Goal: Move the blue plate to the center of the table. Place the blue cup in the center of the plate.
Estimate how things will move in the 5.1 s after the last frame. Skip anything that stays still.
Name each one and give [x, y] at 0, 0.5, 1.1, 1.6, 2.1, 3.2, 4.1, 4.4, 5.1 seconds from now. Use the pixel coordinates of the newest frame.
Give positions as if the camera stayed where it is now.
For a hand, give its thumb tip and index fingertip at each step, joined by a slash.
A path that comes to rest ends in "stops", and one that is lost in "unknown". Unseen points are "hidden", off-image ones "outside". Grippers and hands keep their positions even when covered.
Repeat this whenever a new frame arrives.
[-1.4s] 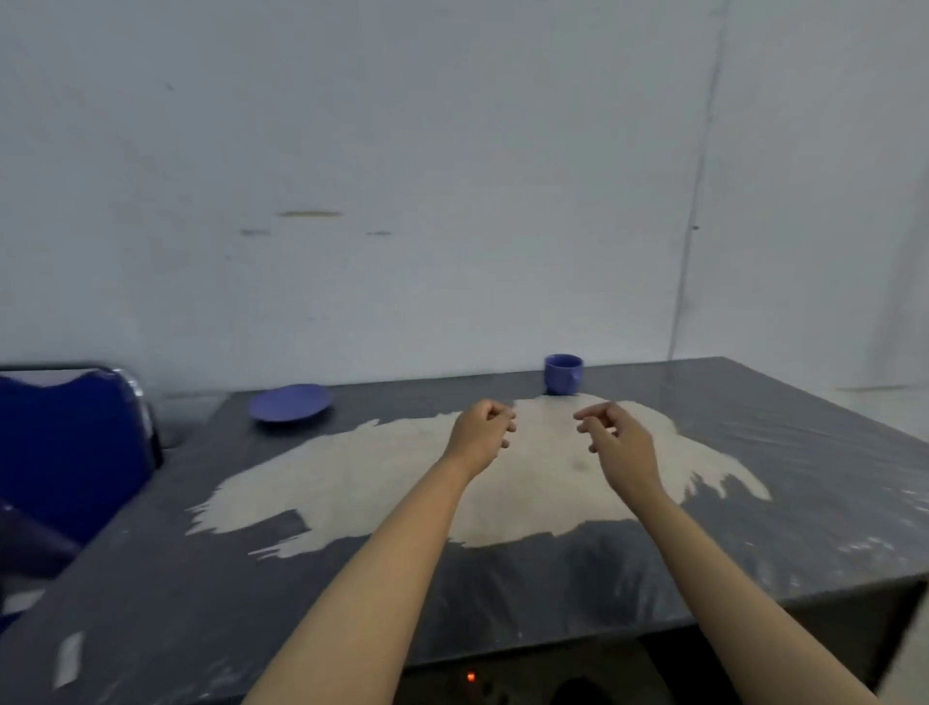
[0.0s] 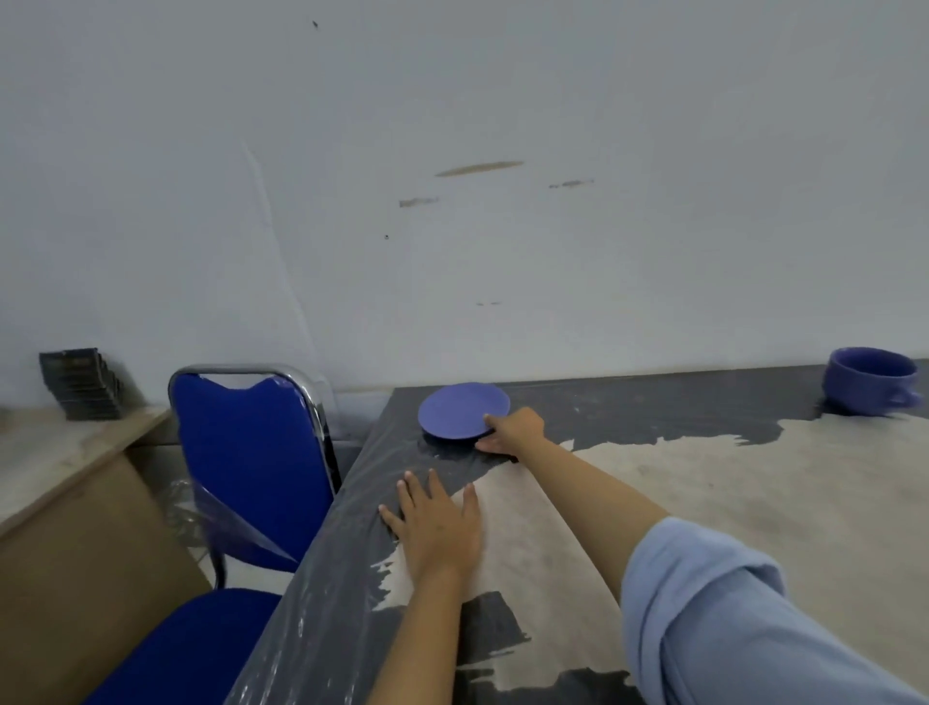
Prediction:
blue plate: [463, 410] [508, 433] [703, 481] [806, 550] stops
blue cup: [869, 381] [869, 381] [869, 381] [869, 381] [869, 381] [879, 383] [815, 461] [781, 492] [786, 502]
left hand: [466, 484]/[426, 467] [459, 483]/[439, 482] [613, 452]/[628, 471] [704, 519]/[700, 559] [742, 464]/[745, 472] [891, 394]/[879, 410] [769, 470]/[776, 467] [737, 506]/[745, 504] [778, 544]/[766, 534]
right hand: [486, 416]/[493, 423] [536, 440]/[549, 445] [743, 483]/[756, 498] [858, 556]/[853, 567] outside outside [890, 494]/[884, 449] [827, 536]/[823, 468] [826, 536]/[821, 474]

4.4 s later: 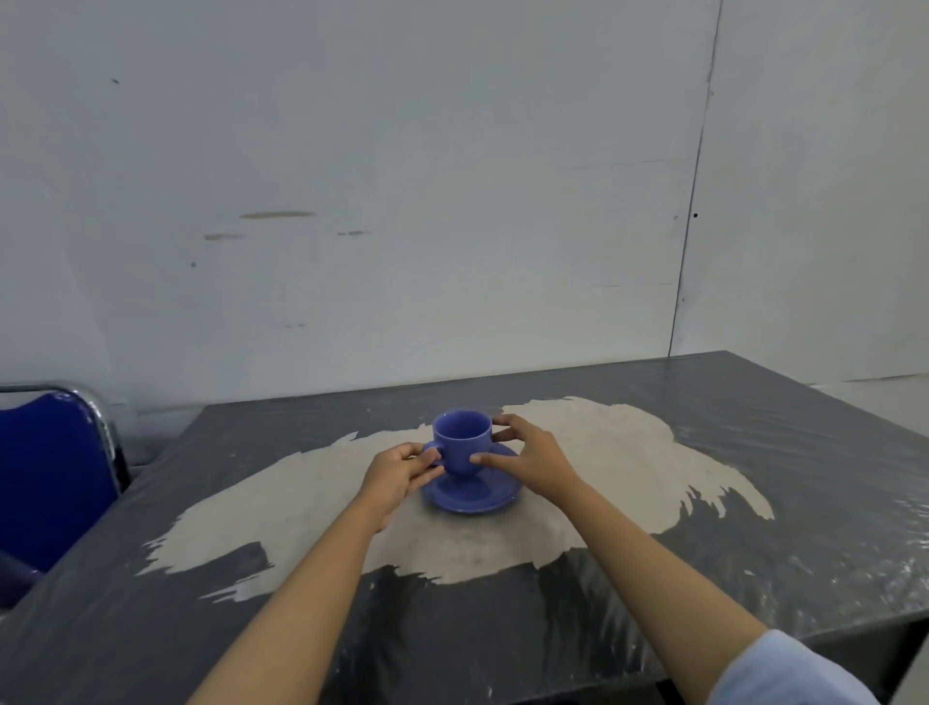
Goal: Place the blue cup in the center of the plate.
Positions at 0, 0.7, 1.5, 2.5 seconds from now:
left hand: [434, 452]/[440, 451] [457, 474]/[458, 472] [469, 477]/[462, 477] [473, 468]/[467, 473]
right hand: [471, 459]/[489, 424] [487, 466]/[495, 430] [496, 462]/[491, 431] [514, 431]/[508, 420]

